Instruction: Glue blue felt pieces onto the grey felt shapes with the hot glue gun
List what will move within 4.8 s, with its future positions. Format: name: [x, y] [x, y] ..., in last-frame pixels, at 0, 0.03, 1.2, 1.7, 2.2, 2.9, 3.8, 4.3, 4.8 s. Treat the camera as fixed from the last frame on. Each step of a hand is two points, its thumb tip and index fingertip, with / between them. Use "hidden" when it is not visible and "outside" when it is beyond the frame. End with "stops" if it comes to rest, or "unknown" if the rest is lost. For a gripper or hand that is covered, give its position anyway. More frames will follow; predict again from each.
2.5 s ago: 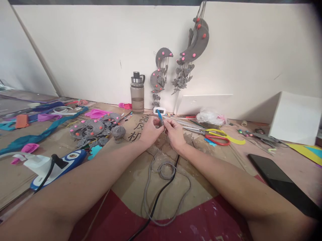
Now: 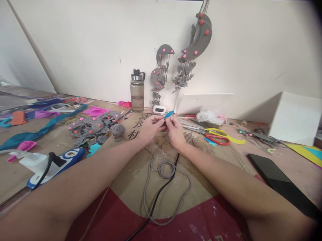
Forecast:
blue felt crescent wrapped in grey yarn: [167, 116] [167, 117] [148, 110] [149, 111] [148, 109] [150, 109] [147, 111] [150, 111] [151, 110]
blue hot glue gun: hidden hidden hidden hidden [177, 118] [166, 114] [170, 120] [167, 116] [167, 116]
left hand: [166, 121]/[164, 120] [166, 120]/[164, 120] [146, 111]/[144, 113] [146, 113]/[144, 113] [146, 112]/[143, 113] [148, 112]/[145, 113] [145, 112]/[142, 113] [148, 112]/[145, 113] [149, 113]/[147, 114]

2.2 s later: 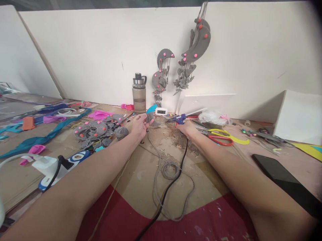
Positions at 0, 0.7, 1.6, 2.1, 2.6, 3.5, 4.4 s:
blue hot glue gun: [179, 120] [169, 116] [173, 122] [169, 118] [169, 118] [169, 118] [172, 117]
right hand: [175, 125]/[177, 125] [164, 124]/[165, 122] [175, 128]/[175, 123] [165, 123]/[165, 121] unknown

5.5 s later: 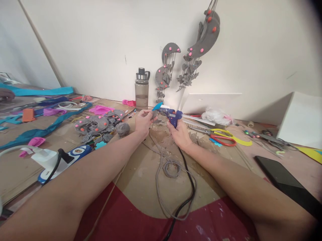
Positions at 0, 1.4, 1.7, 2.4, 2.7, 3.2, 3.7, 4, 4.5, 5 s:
blue felt crescent wrapped in grey yarn: [156, 109] [155, 109] [159, 109] [161, 108] [162, 109] [169, 111] [169, 112] stops
blue hot glue gun: [173, 115] hidden [176, 121] [174, 124] stops
left hand: [155, 111]/[151, 113] [153, 110]/[150, 111] [158, 111]/[155, 112] [159, 111]/[157, 112] [161, 111]/[159, 112] [166, 114]/[164, 113] [166, 114]/[164, 112] [166, 113]/[164, 113] stops

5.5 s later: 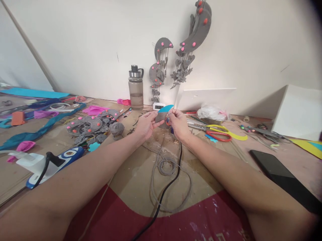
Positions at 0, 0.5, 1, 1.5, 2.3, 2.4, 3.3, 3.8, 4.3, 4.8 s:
right hand: [168, 112]/[168, 115] [167, 113]/[167, 116] [167, 113]/[168, 115] [162, 116]/[161, 119] [166, 115]/[165, 117] stops

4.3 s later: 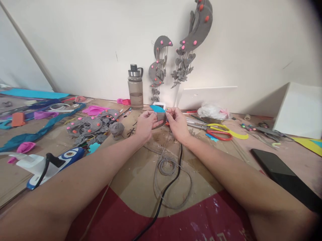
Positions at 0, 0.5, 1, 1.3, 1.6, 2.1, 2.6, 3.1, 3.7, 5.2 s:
blue felt crescent wrapped in grey yarn: [159, 112] [160, 112] [160, 114] [161, 113] [159, 114] [158, 115] [153, 111] [145, 105] [156, 106] [154, 105]
left hand: [159, 112]/[156, 115] [160, 113]/[156, 116] [158, 115]/[157, 116] [161, 115]/[158, 115] [160, 115]/[159, 116] [164, 116]/[163, 115] [159, 111]/[157, 112] [150, 105]/[148, 106] [161, 108]/[160, 108] [160, 106]/[159, 107]
right hand: [167, 114]/[167, 113] [167, 113]/[166, 115] [165, 114]/[166, 117] [166, 112]/[167, 116] [165, 115]/[165, 117] [166, 115]/[165, 118] [163, 116]/[164, 113] [157, 120]/[154, 123] [164, 109]/[163, 110] [168, 112]/[168, 114]

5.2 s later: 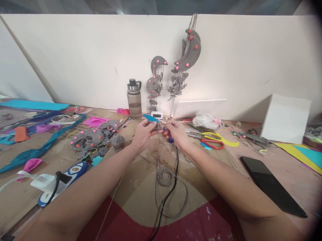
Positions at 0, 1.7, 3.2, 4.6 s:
blue felt crescent wrapped in grey yarn: [152, 121] [143, 122] [139, 119] [140, 119]
blue hot glue gun: [170, 137] [170, 124] [162, 124] [163, 124]
left hand: [158, 123]/[156, 122] [147, 122]/[146, 123] [142, 118]/[140, 120] [142, 118]/[141, 120]
right hand: [165, 126]/[166, 127] [169, 132]/[171, 130] [160, 133]/[160, 123] [160, 132]/[162, 124]

